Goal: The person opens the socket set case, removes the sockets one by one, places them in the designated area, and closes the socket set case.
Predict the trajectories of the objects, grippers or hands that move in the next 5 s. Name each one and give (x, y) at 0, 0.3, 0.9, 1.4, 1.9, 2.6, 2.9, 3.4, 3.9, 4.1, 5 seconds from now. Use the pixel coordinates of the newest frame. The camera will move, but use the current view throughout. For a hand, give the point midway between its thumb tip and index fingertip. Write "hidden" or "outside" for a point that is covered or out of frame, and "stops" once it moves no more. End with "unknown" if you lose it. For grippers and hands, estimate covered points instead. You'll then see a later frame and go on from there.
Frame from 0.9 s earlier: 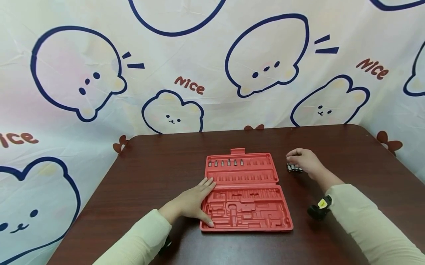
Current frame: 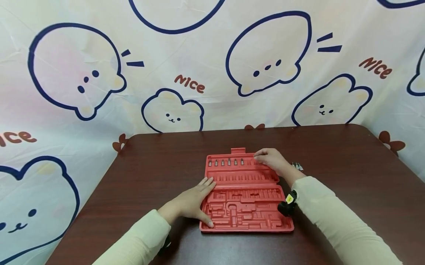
small silver bit socket: (242, 162) (242, 162) (242, 163) (242, 162) (242, 162) (243, 156) (252, 156) (273, 160) (301, 162) (308, 166) (306, 167)
right hand: (250, 157) (241, 157) (236, 159) (238, 157) (237, 157) (238, 153) (248, 152) (270, 155) (297, 157) (304, 161) (301, 162)

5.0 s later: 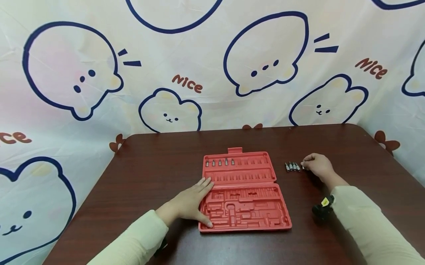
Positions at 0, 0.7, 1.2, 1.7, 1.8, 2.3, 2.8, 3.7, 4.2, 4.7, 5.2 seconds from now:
small silver bit socket: (232, 162) (232, 162) (232, 162) (232, 162) (232, 162) (232, 162) (233, 162) (233, 161) (246, 157) (267, 158) (294, 159)
right hand: (298, 162) (298, 162) (290, 157) (256, 156) (250, 157) (232, 157) (228, 159) (228, 156) (242, 153) (263, 153) (290, 153)

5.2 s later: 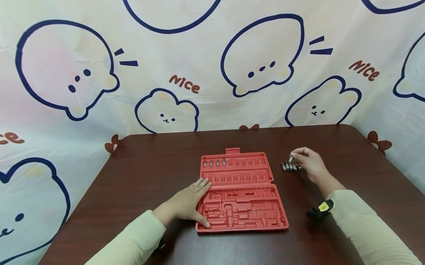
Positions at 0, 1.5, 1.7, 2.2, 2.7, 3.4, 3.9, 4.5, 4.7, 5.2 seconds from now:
small silver bit socket: (291, 159) (304, 166) stops
right hand: (287, 153) (300, 159) (301, 158) (288, 153) (253, 157) (220, 158) (219, 160) (218, 158) stops

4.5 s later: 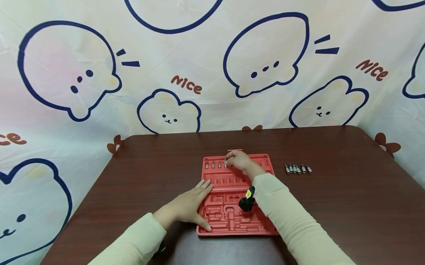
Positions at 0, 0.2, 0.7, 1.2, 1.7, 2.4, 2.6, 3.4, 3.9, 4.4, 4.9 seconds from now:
small silver bit socket: (226, 164) (226, 164) (226, 161) (234, 163) (260, 159) (298, 158) (305, 160) (315, 168) stops
right hand: (221, 159) (220, 159) (221, 157) (229, 158) (255, 153) (294, 153) (302, 154) (309, 162) (310, 164) (311, 161) (292, 155)

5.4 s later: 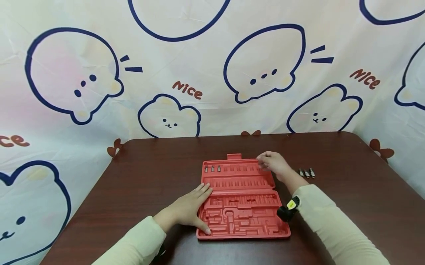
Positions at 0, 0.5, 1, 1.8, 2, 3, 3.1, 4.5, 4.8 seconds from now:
small silver bit socket: (218, 169) (218, 169) (218, 169) (219, 168) (218, 168) (246, 155) (255, 156) (316, 168) (320, 172)
right hand: (253, 158) (224, 162) (216, 165) (214, 164) (213, 165) (242, 152) (251, 151) (311, 162) (315, 167)

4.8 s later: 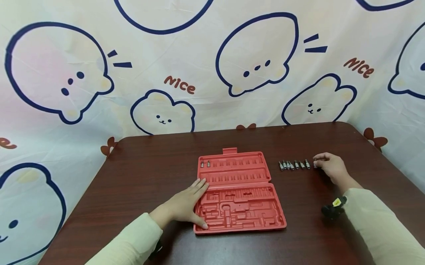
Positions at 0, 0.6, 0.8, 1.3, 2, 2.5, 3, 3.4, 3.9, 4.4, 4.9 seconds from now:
right hand: (310, 159) (308, 160) (308, 160) (310, 158) (290, 150) (257, 153) (226, 158) (209, 160) (203, 162) (203, 160) (204, 158)

